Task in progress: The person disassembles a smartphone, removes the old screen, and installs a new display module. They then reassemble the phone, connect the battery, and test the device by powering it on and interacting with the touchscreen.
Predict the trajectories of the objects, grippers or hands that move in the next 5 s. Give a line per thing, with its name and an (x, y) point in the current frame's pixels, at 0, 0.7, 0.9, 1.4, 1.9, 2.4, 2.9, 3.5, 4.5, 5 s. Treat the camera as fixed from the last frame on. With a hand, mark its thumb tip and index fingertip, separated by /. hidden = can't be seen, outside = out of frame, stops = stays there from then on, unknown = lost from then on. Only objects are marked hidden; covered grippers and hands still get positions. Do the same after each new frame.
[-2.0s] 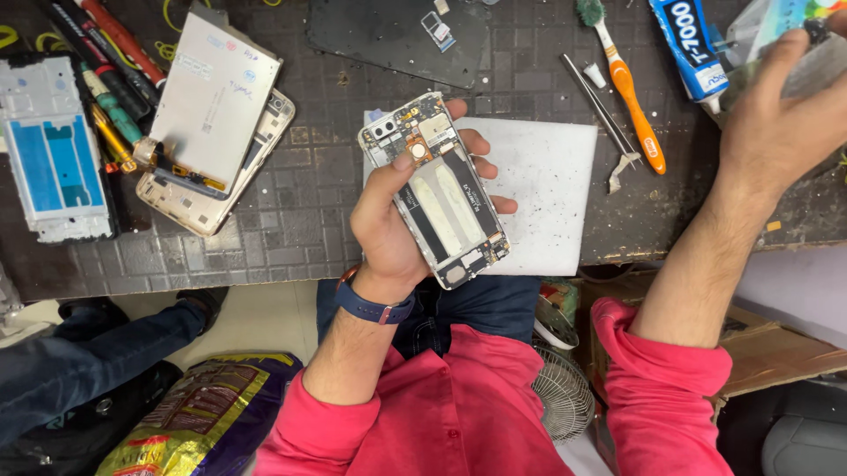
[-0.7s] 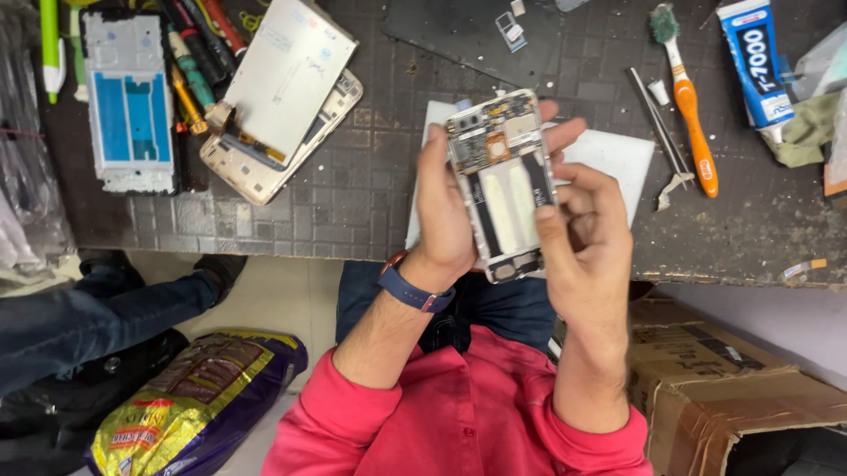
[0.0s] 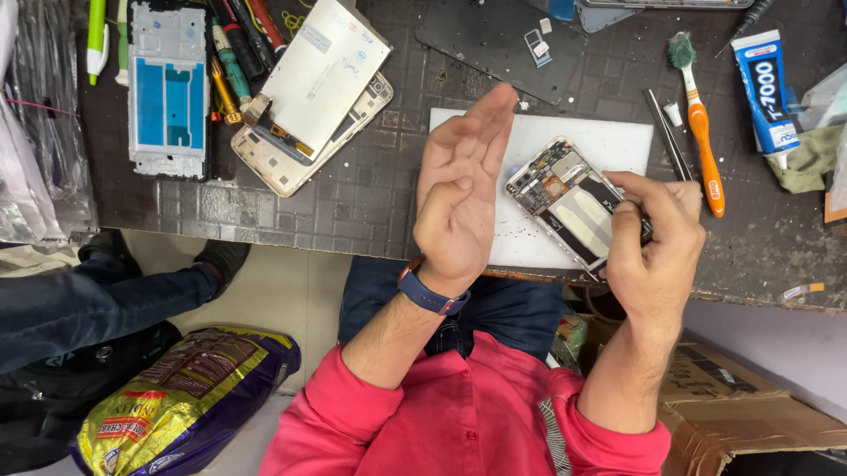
opened smartphone: (577, 208) (563, 219) stops
white-backed display panel: (322, 79) (322, 79) (322, 79) (322, 79) (322, 75) (203, 56) (52, 29) hidden hidden hidden
phone frame with blue adhesive: (169, 93) (169, 93) (169, 93) (169, 93) (169, 93) (169, 93) (169, 93) (169, 93) (140, 71) (126, 60)
left hand: (466, 181)/(477, 133) (449, 224)/(450, 212) (473, 198)/(458, 162) (367, 127)/(311, 69) (340, 101)/(286, 50) (152, 8)/(146, 1) (91, 31)/(68, 15) (195, 62)/(106, 10) (90, 118)/(34, 74) (154, 125)/(81, 79)
right hand: (626, 206)/(614, 182) (616, 207)/(598, 183) (620, 207)/(599, 182) (602, 204)/(581, 182) (599, 204)/(580, 182) (601, 204)/(582, 182) (601, 203)/(583, 181) stops

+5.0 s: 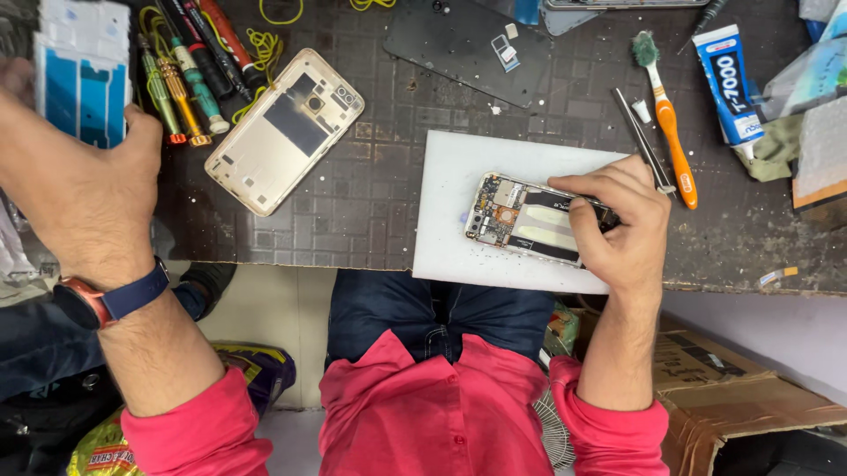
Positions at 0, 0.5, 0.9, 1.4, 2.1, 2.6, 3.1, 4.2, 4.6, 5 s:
left hand: (119, 142)/(36, 99) (132, 132)/(40, 101) (402, 187)/(351, 133) (512, 226)/(479, 173) (519, 231)/(493, 186) (518, 224)/(480, 186) (481, 185)/(475, 188) (466, 184)/(466, 172) (478, 193)/(472, 173) (492, 213)/(460, 179)
right hand: (580, 204)/(562, 181) (597, 202)/(571, 181) (603, 211)/(572, 183) (595, 219)/(574, 189) (662, 215)/(595, 190) (676, 222)/(615, 197) (728, 202)/(742, 199) (698, 183)/(706, 178) (690, 186)/(696, 181) (683, 184)/(692, 181)

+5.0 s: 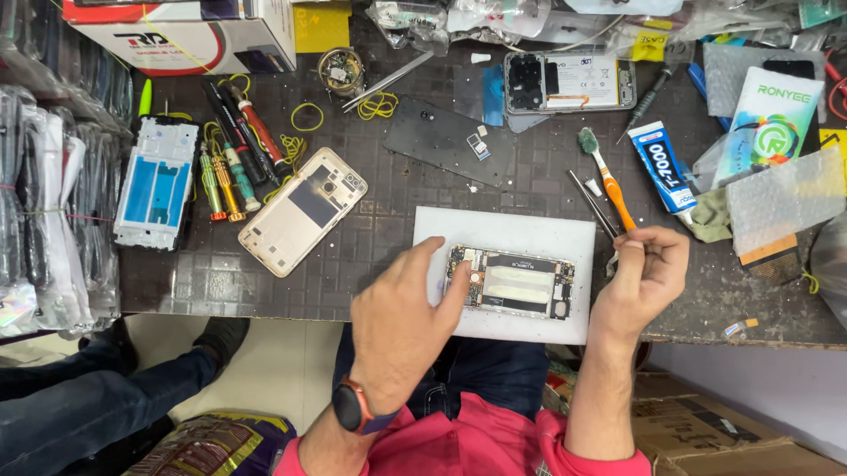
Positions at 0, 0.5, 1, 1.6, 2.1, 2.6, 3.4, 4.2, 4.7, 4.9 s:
black phone battery: hidden hidden hidden (446, 336) (530, 332) (548, 334) (518, 287) (509, 279) stops
left hand: (463, 266)/(437, 240) (115, 292)/(123, 241) (99, 330)/(41, 294) (495, 339)/(426, 265) (542, 370)/(496, 283) (511, 342)/(508, 327) (441, 267)/(437, 241) stops
right hand: (634, 239)/(639, 236) (635, 241)/(638, 236) (634, 239)/(637, 234) (606, 281)/(620, 278) (549, 340)/(552, 324) (552, 344)/(565, 308) (505, 315)/(525, 256) (505, 316)/(511, 248) (507, 311)/(519, 257) (496, 311)/(505, 255)

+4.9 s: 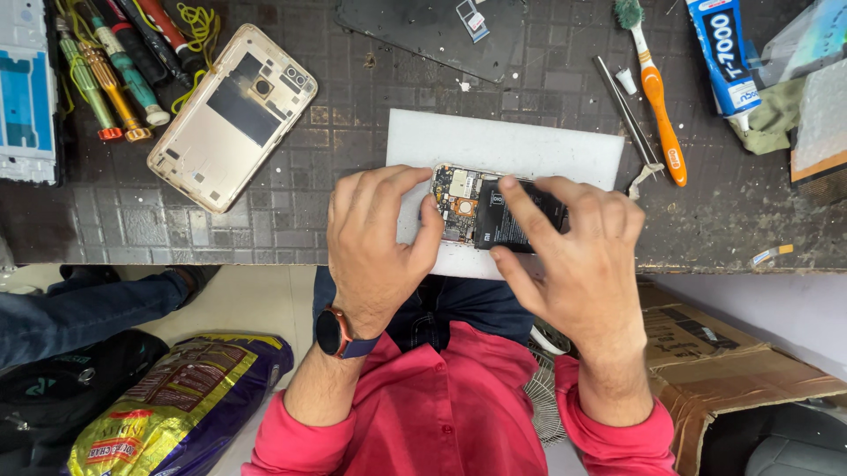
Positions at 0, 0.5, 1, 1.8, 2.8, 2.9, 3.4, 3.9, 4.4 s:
left hand: (426, 199)/(423, 171) (430, 201)/(424, 172) (428, 200)/(423, 174) (429, 200)/(427, 172) (487, 250)/(482, 210) (488, 249)/(483, 211) (486, 244)/(482, 211) (478, 244)/(473, 212) (473, 248)/(467, 224)
right hand: (495, 252)/(510, 184) (489, 244)/(506, 188) (488, 244)/(502, 185) (469, 285)/(506, 222) (524, 251)/(601, 187) (525, 251)/(600, 188) (523, 251)/(595, 189) (520, 243)/(597, 179) (519, 242)/(599, 177)

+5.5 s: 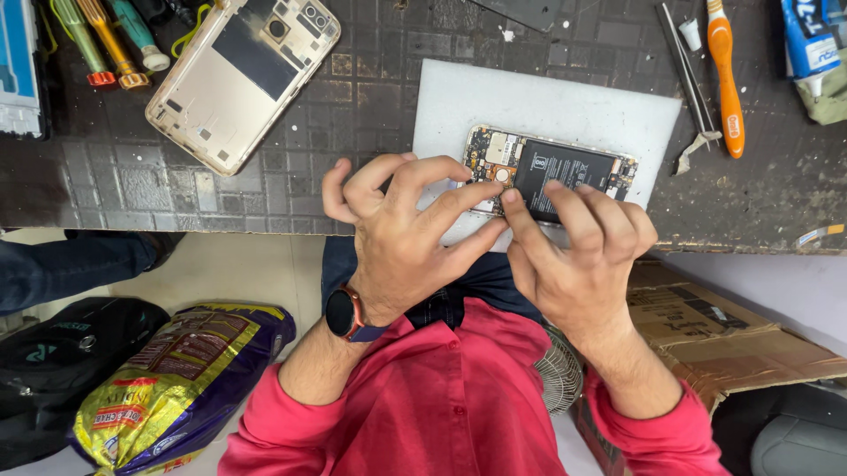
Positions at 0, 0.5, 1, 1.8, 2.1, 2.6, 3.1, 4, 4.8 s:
opened smartphone: (548, 176) (553, 177) (551, 181) (548, 180) (545, 183) (546, 183) (550, 174) (547, 178) (567, 233)
left hand: (499, 210)/(491, 189) (501, 216)/(494, 188) (503, 214)/(493, 189) (501, 218)/(491, 187) (505, 225)/(489, 174) (517, 264)/(484, 156) (495, 219)/(495, 159) (491, 180)/(507, 175) (544, 268)/(578, 203)
right hand: (519, 225)/(507, 195) (518, 230)/(521, 201) (521, 227)/(506, 198) (521, 231)/(552, 167) (550, 247)/(588, 146) (556, 231)/(581, 154) (579, 208)/(580, 162) (552, 213)/(566, 175) (578, 259)/(619, 258)

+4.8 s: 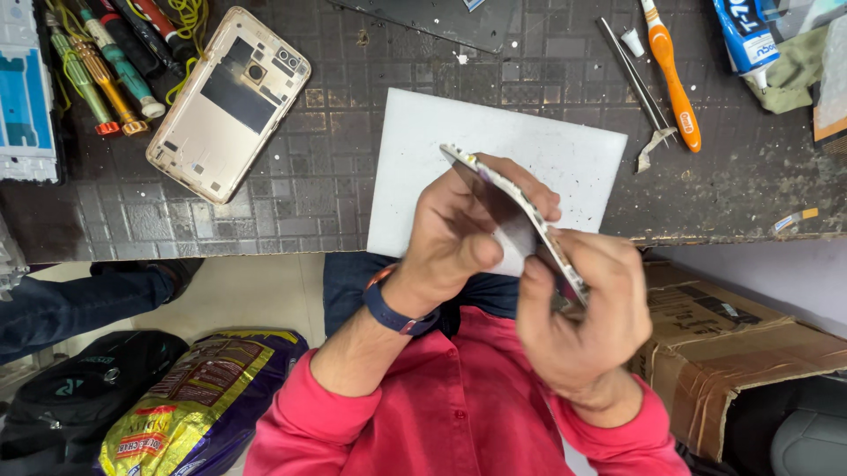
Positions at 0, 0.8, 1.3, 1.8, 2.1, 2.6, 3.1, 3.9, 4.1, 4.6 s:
opened smartphone: (513, 225) (482, 195) stops
metal tweezers: (635, 75) (636, 67) (644, 127) (654, 205) (646, 207) (654, 215) (658, 211) stops
orange and white toothbrush: (663, 53) (663, 53) (693, 50) (688, 56) stops
left hand: (484, 256)/(521, 197) (474, 157)/(493, 146) (476, 162)/(495, 146) (485, 157)/(496, 140) stops
right hand: (533, 249)/(565, 243) (632, 117)/(653, 120) (704, 127)/(711, 120) (601, 206)/(623, 199) (589, 203)/(612, 199) (587, 200)/(619, 203) (585, 198)/(617, 201) (581, 196)/(614, 202) stops

